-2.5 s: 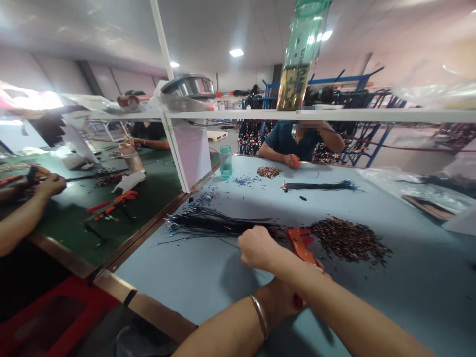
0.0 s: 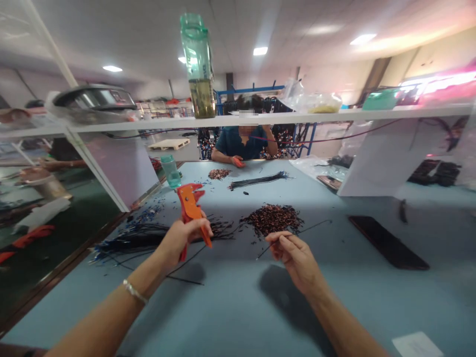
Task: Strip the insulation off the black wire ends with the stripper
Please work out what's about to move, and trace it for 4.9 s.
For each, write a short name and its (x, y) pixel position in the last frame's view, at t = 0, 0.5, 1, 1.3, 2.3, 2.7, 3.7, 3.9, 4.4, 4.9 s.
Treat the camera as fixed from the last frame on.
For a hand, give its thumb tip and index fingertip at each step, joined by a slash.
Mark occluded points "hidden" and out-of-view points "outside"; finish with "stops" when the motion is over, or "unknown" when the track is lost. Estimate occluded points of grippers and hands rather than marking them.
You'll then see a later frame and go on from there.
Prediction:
orange and red wire stripper: (193, 211) (243, 247) (242, 246) (238, 244) (242, 243) (248, 247) (251, 249) (251, 249) (257, 256) (258, 255)
single black wire: (297, 233) (325, 236) (315, 239) (316, 246) (333, 258) (338, 254) (339, 259) (339, 259) (330, 265) (329, 271)
left hand: (210, 220)/(208, 218) (257, 258)/(256, 254) (256, 257)/(256, 254) (254, 255)/(252, 250) (254, 263)/(255, 253) (257, 275)/(259, 257) (264, 274)/(260, 266) (263, 274)/(259, 266) (251, 270)/(257, 256) (248, 262)/(251, 247)
right hand: (279, 238)/(274, 241) (284, 230)/(279, 233) (273, 238)/(270, 242) (268, 241)/(263, 244) (280, 237)/(276, 239) (283, 237)/(278, 239) (282, 242)/(277, 243) (281, 244)/(276, 245) (273, 244)/(266, 249) (271, 243)/(270, 248)

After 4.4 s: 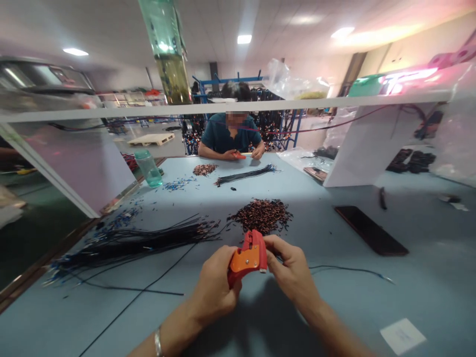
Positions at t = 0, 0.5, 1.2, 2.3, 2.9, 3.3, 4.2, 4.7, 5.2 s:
orange and red wire stripper: (245, 260) (245, 259) (252, 272) (250, 271) (248, 269) (248, 265) (225, 247) (224, 249) (226, 251)
single black wire: (321, 266) (320, 271) (316, 275) (318, 273) (317, 275) (317, 277) (324, 270) (321, 276) (309, 273)
left hand: (238, 276)/(244, 260) (235, 267)/(237, 250) (236, 274)/(241, 257) (238, 272)/(241, 264) (235, 270)/(240, 269) (236, 271)/(237, 274) (234, 264)/(236, 261) (234, 264)/(237, 260) (240, 268)/(239, 263)
right hand: (260, 247)/(253, 252) (259, 245)/(258, 250) (248, 273)/(255, 278) (248, 274)/(250, 276) (250, 273)/(251, 277) (251, 271)/(256, 281) (262, 248)/(253, 253) (259, 258)/(253, 262) (248, 268)/(239, 275)

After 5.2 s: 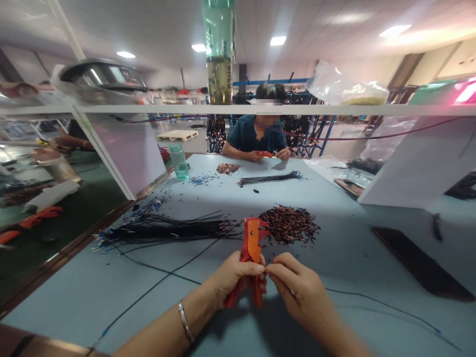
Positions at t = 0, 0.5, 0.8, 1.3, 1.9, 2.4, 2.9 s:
orange and red wire stripper: (252, 250) (248, 249) (244, 244) (206, 216) (191, 210) (209, 215) (247, 244)
single black wire: (346, 292) (347, 288) (328, 280) (294, 242) (248, 203) (243, 198) (241, 202)
left hand: (267, 270)/(264, 264) (264, 268)/(260, 261) (259, 264)/(255, 256) (218, 226)/(218, 220) (205, 215)/(203, 213) (222, 225)/(222, 219) (262, 262)/(258, 259)
right hand: (274, 272)/(263, 276) (281, 268)/(279, 278) (295, 266)/(293, 274) (327, 252)/(324, 256) (318, 250)/(319, 255) (296, 258)/(293, 262) (264, 269)/(269, 277)

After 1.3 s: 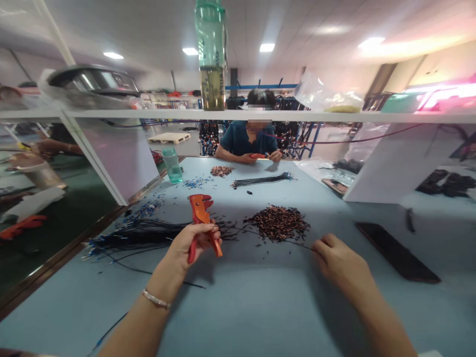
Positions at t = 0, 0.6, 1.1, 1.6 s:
orange and red wire stripper: (202, 218) (187, 214) (204, 217) (242, 244)
single black wire: (286, 240) (242, 204) (237, 200) (235, 203)
left hand: (214, 228)/(214, 222) (201, 218)/(199, 215) (217, 227)/(217, 221) (257, 260)/(253, 258)
right hand: (317, 248)/(314, 252) (308, 246)/(309, 251) (287, 254)/(286, 258) (259, 266)/(264, 274)

